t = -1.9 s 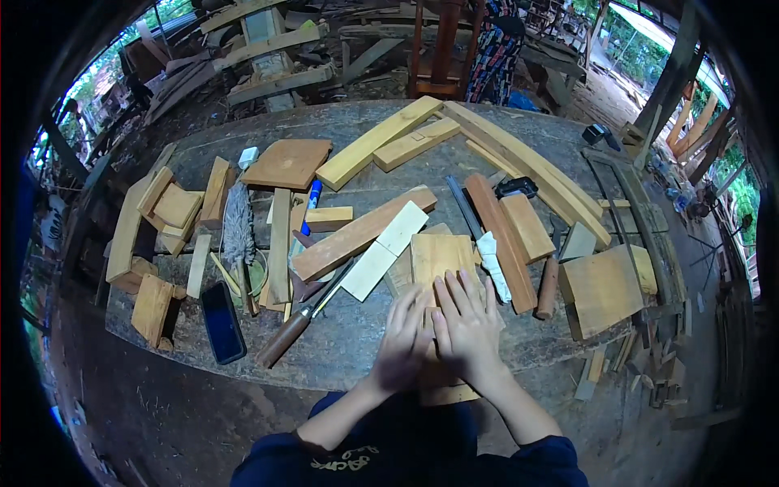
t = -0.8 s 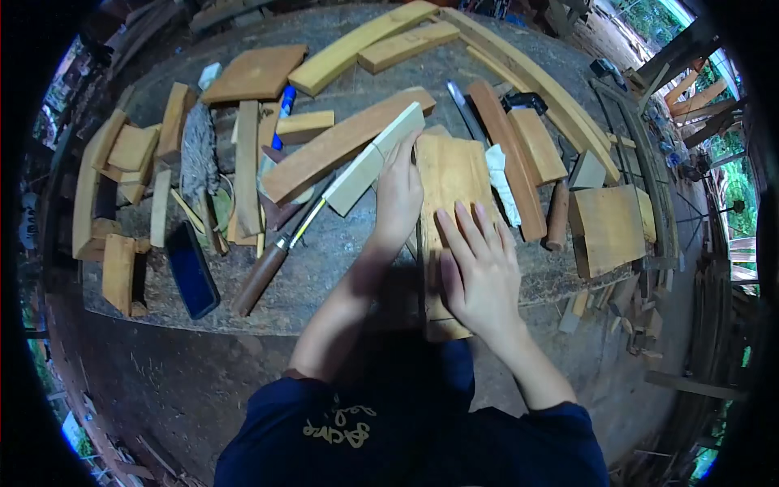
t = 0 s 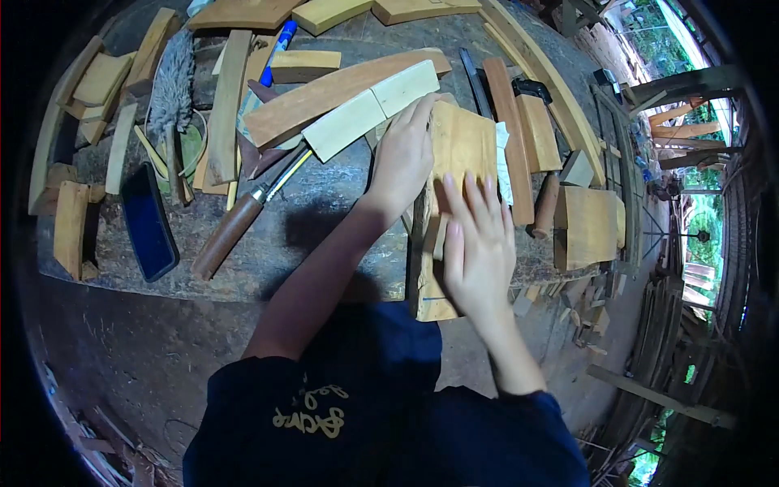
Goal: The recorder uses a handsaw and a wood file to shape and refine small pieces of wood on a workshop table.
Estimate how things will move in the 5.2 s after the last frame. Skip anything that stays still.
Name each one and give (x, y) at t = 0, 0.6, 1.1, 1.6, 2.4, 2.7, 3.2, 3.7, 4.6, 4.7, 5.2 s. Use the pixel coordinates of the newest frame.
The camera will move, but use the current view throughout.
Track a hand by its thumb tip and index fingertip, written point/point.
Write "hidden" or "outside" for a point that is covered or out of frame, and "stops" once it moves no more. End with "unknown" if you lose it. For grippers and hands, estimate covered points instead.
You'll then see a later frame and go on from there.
small wooden sanding block: (460, 234) (470, 111) (472, 126) (462, 225) (465, 272) (477, 131) (481, 177) (489, 128) (472, 130) (470, 114) (478, 295)
left hand: (417, 129)/(432, 96) (439, 118)/(436, 96) stops
right hand: (452, 222)/(449, 178) (468, 99)/(475, 76) (442, 128)/(464, 101) (432, 233)/(457, 194) (435, 286)/(459, 244) (448, 138)/(473, 113) (478, 195)/(490, 153) (482, 128)/(487, 95) (466, 136)/(466, 101) (465, 119)/(465, 87) (467, 310)/(468, 271)

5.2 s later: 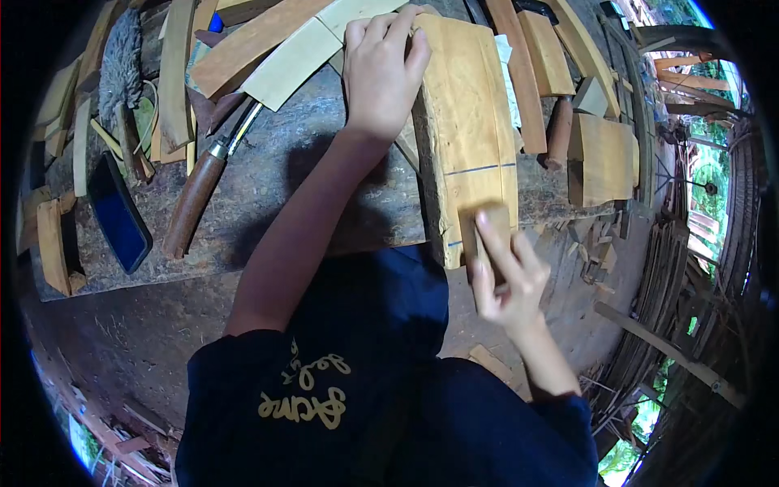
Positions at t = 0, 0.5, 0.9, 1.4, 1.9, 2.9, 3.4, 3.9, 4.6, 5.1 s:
wide wooden plank with marked lines: (470, 140) (459, 144) (461, 132) (463, 119) (464, 117) (467, 114) (457, 122) (458, 121) (471, 121) (460, 124)
small wooden sanding block: (487, 237) (453, 59) (450, 37) (474, 189) (459, 3) (486, 28) (504, 109) (494, 90) (491, 13) (506, 186)
left hand: (419, 37)/(415, 12) (394, 39)/(416, 12) (465, 229)/(419, 120) (452, 237)/(418, 146) (452, 242)/(421, 151) (446, 83)/(419, 31) (437, 28)/outside (432, 31)/outside (439, 31)/outside (430, 33)/outside
right hand: (474, 254)/(474, 210) (444, 66)/(443, 27) (444, 41)/(446, 5) (468, 201)/(471, 155) (449, 7)/outside (471, 28)/outside (498, 119)/(502, 72) (488, 94)/(495, 50) (481, 14)/outside (496, 203)/(510, 150)

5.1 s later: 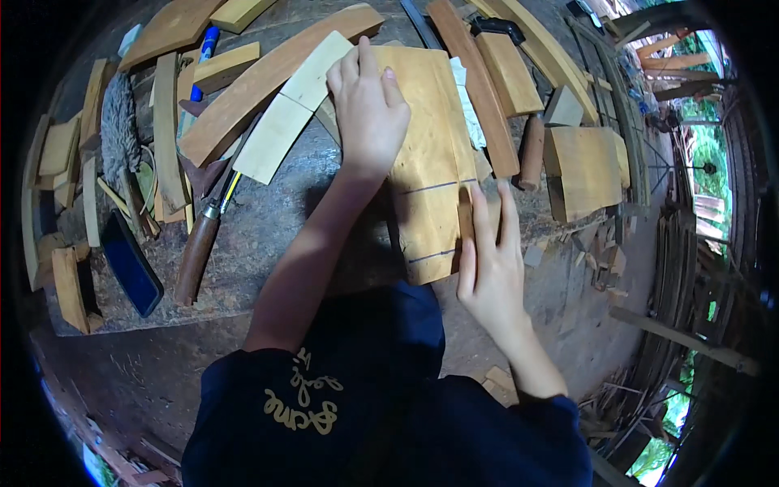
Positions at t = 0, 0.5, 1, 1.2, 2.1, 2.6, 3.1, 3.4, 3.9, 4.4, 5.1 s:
wide wooden plank with marked lines: (431, 161) (423, 157) (415, 159) (421, 156) (420, 155) (419, 149) (417, 154) (418, 152) (419, 147) (409, 150) (438, 145)
small wooden sanding block: (477, 217) (449, 97) (441, 104) (437, 40) (430, 51) (428, 177) (426, 118) (455, 207) (427, 46) (448, 49) (527, 66)
left hand: (389, 76)/(365, 43) (384, 75)/(358, 45) (380, 75)/(355, 43) (380, 74)/(356, 44) (370, 68)/(362, 40) (364, 70)/(359, 42) (364, 69)/(361, 43) (369, 73)/(364, 45) (341, 125)/(341, 104) (410, 231)/(394, 244) (425, 253)/(386, 195)
right hand: (470, 234)/(476, 182) (447, 108)/(448, 65) (437, 119)/(440, 71) (419, 45)/(426, 11) (417, 62)/(420, 25) (413, 188)/(405, 133) (415, 134)/(412, 83) (442, 223)/(440, 166) (419, 40)/(425, 14) (465, 35)/(465, 15) (534, 59)/(543, 24)

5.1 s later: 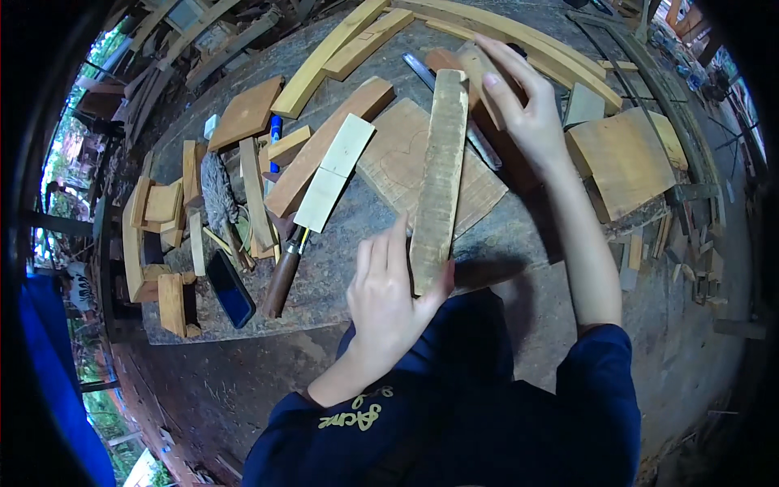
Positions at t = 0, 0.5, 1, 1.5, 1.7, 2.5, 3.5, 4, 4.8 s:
wide wooden plank with marked lines: (442, 177) (448, 183) (453, 185) (456, 181) (459, 179) (473, 179) (428, 195) (441, 195) (443, 204)
small wooden sanding block: (489, 83) (451, 129) (445, 104) (414, 262) (414, 268) (415, 257) (539, 101) (531, 147) (439, 150)
left hand: (446, 267)/(402, 223) (449, 268)/(423, 226) (451, 254)/(439, 224) (457, 261)/(423, 222) (457, 261)/(429, 225) (467, 267)/(455, 234) (428, 274)/(425, 245) (438, 282)/(455, 260) (407, 127)/(403, 105)
right hand: (490, 75)/(484, 40) (455, 150)/(420, 126) (455, 118)/(414, 104) (434, 270)/(375, 258) (436, 285)/(378, 271) (439, 273)/(372, 244) (579, 89)/(514, 61) (528, 142)/(516, 100) (429, 171)/(421, 128)

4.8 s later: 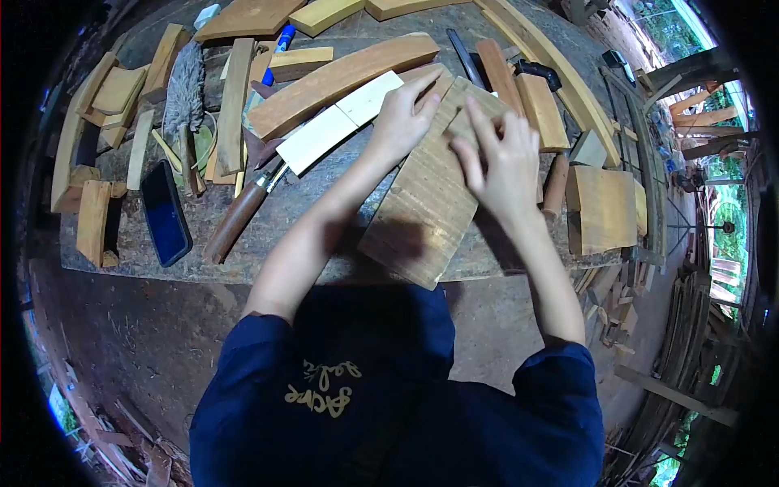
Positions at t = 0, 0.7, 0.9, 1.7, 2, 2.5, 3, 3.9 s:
small wooden sanding block: (475, 134) (503, 117) (421, 242) (428, 228) (488, 131) (419, 247) (487, 129) (534, 179)
left hand: (438, 95)/(441, 73) (466, 82)/(475, 84) (465, 84)/(474, 85) (466, 87)/(470, 76) (460, 84)/(467, 72) (448, 90)/(465, 70) (453, 88)/(468, 72) (258, 227)/(238, 213)
right hand: (453, 148)/(468, 105) (492, 126)/(492, 96) (432, 255)/(406, 229) (435, 236)/(423, 200) (481, 151)/(478, 118) (431, 261)/(408, 229) (479, 150)/(475, 114) (524, 180)/(538, 157)

